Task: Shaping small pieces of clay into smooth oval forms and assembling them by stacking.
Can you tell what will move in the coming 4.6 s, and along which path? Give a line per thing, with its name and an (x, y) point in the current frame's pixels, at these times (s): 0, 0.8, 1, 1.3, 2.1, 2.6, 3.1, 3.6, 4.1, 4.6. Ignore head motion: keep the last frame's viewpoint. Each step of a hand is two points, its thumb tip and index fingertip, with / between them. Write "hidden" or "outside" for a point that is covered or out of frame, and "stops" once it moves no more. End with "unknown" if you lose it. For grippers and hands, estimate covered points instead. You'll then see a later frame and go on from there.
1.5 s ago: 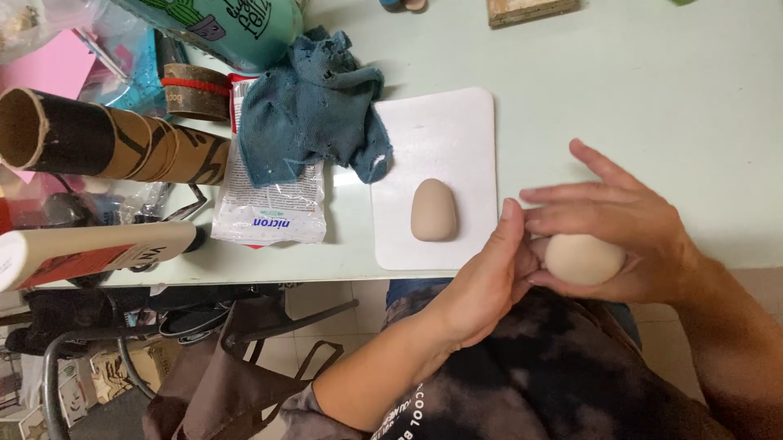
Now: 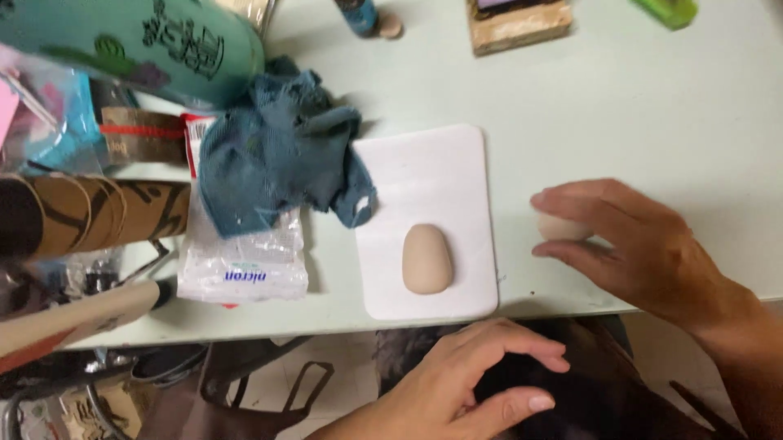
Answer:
beige oval clay ball: (563, 222) (568, 203) (567, 204) (565, 206) (546, 270) (564, 331) (554, 305) (550, 336) (581, 307) (585, 339)
left hand: (547, 399)/(563, 349) (563, 422)/(583, 371) (564, 435)/(581, 380) (554, 410)/(570, 360) (458, 220)/(537, 163) (477, 279)/(525, 164) (545, 273)/(546, 172) (540, 384)/(527, 182) (447, 261)/(562, 165) outside/(635, 260)
right hand: (536, 251)/(537, 201) (560, 252)/(555, 171) (470, 239)/(471, 153) (543, 260)/(553, 156) (562, 310)/(587, 186) (723, 317)/(645, 104) (629, 237)/(539, 141) (722, 340)/(561, 145) (779, 253)/(636, 85) (709, 180)/(552, 185)

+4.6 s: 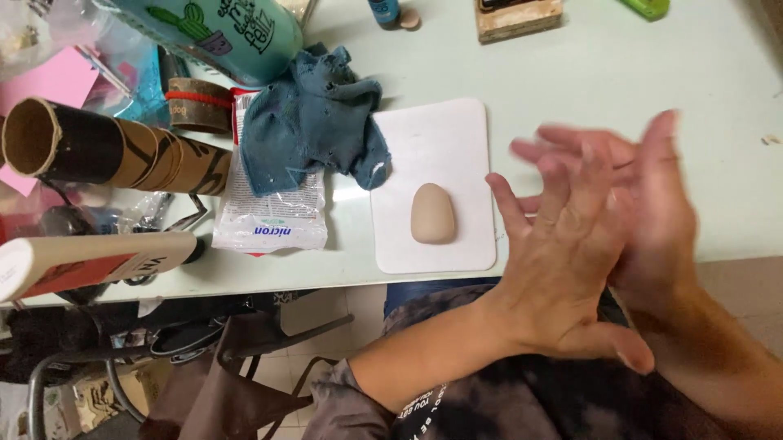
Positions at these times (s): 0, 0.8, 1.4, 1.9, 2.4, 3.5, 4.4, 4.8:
beige oval clay ball: (566, 254) (567, 292) (552, 256) (561, 232) (577, 207) (567, 218) (579, 238) (573, 252)
left hand: (644, 359)/(603, 180) (521, 257)/(546, 113) (475, 160)/(568, 111) (496, 170)/(587, 143) (507, 176)/(565, 109) (490, 145)/(587, 97) (510, 147)/(597, 124) (511, 155)/(608, 123)
right hand: (662, 120)/(544, 145) (565, 256)/(566, 120) (524, 268)/(511, 217) (532, 241)/(521, 203) (637, 85)/(631, 78) (561, 258)/(562, 191) (549, 289)/(592, 200) (543, 290)/(583, 223)

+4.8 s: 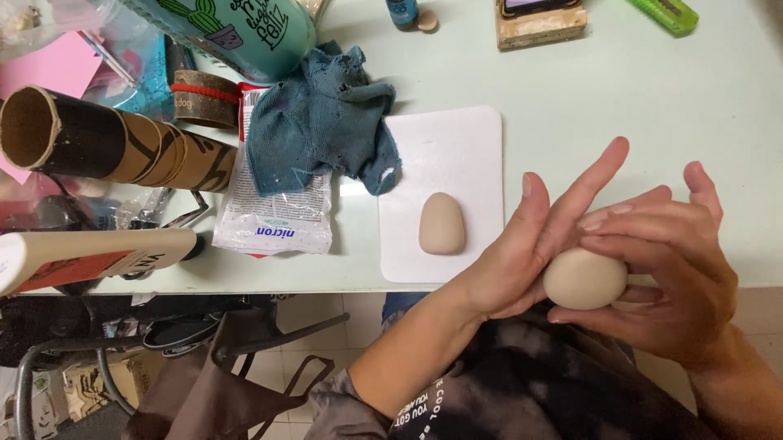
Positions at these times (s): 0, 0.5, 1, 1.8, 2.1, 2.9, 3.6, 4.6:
beige oval clay ball: (585, 277) (579, 280) (576, 257) (575, 252) (569, 230) hidden hidden hidden
left hand: (529, 175)/(629, 145) (548, 172)/(633, 155) (526, 162)/(633, 153) (527, 186)/(601, 128) (475, 206)/(536, 127) (358, 306)/(381, 224) (375, 279)/(413, 215) (418, 278)/(454, 240)
right hand: (550, 312)/(596, 246) (542, 318)/(597, 243) (584, 305)/(651, 198) (640, 216)/(584, 158) (525, 229)/(578, 134) unknown

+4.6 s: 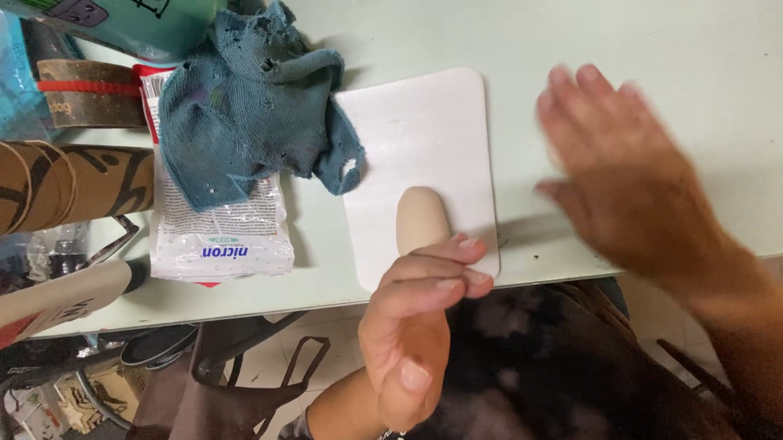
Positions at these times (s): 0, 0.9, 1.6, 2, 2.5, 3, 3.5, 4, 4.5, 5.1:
beige oval clay ball: hidden (580, 163) (642, 235) (610, 246) (578, 250) (474, 128) (407, 144) (408, 142) stops
left hand: (414, 362)/(455, 294) (383, 385)/(417, 323) (635, 328)/(604, 207) (633, 300)/(609, 219) (559, 307)/(540, 235) (335, 200)/(341, 172) (361, 192)/(351, 142) (398, 254)/(376, 204) (435, 269)/(378, 201) (417, 255)/(381, 198)
right hand: (543, 185)/(555, 96) (603, 240)/(697, 71) (709, 151)/(575, 206) (606, 250)/(591, 180) (569, 282)/(583, 188) (494, 176)/(481, 98) (439, 178)/(416, 126) (447, 175)/(407, 131) (444, 175)/(412, 128) (447, 174)/(414, 130)

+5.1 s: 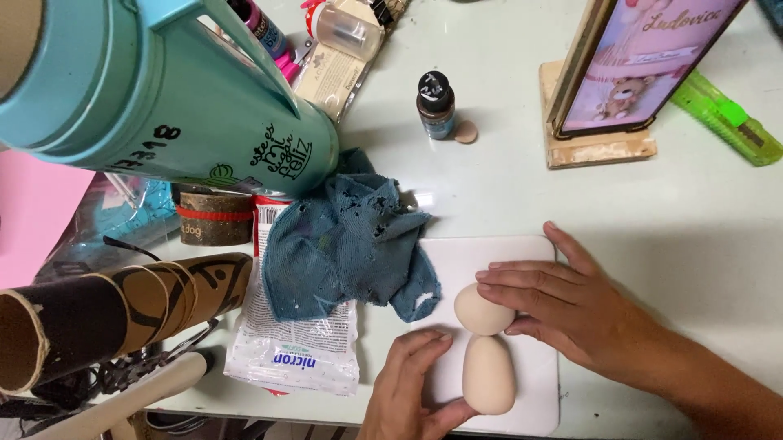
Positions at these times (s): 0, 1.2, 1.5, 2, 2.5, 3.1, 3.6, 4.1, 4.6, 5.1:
beige oval clay ball: (485, 308) (486, 307) (484, 305) (511, 309) stops
beige tapered clay piece with flat base: (488, 375) (488, 375) (488, 375) (488, 375) (488, 375) (488, 375) (488, 375) (522, 380) (519, 376) (518, 372)
left hand: (476, 405)/(445, 340) (481, 406)/(464, 345) (482, 411)/(465, 346) (484, 423)/(464, 350) outside/(450, 357) (498, 433)/(469, 360) (509, 422)/(490, 370) (511, 414)/(500, 387) (509, 408)/(497, 383) (507, 411)/(492, 376)
right hand: (507, 325)/(483, 289) (510, 320)/(495, 289) (514, 312)/(503, 286) (536, 417)/(556, 321) (603, 351)/(648, 252) (596, 410)/(580, 285) (540, 402)/(556, 352) (529, 413)/(543, 372) (533, 409)/(540, 365) (528, 408)/(543, 363)

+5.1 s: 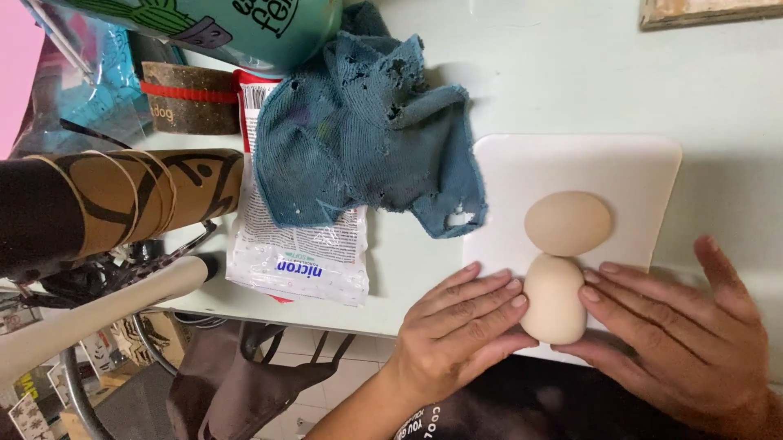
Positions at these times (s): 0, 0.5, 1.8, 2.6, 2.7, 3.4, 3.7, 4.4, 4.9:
beige oval clay ball: (568, 222) (568, 222) (568, 222) (564, 223) (567, 221) (574, 204) (574, 211) (552, 209) (555, 214)
left hand: (535, 340)/(524, 304) (553, 346)/(552, 316) (530, 349)/(529, 296) (538, 255)/(542, 193) (538, 252)/(540, 192) (540, 247)/(530, 178) (543, 255)/(534, 187) (549, 258)/(494, 207) (554, 256)/(541, 168)
right hand: (558, 337)/(586, 291) (613, 249)/(592, 200) (602, 272)/(588, 189) (585, 247)/(576, 198) (592, 243)/(581, 192) (589, 237)/(609, 162) (588, 238)/(606, 172) (549, 279)/(566, 167) (577, 249)/(574, 178)

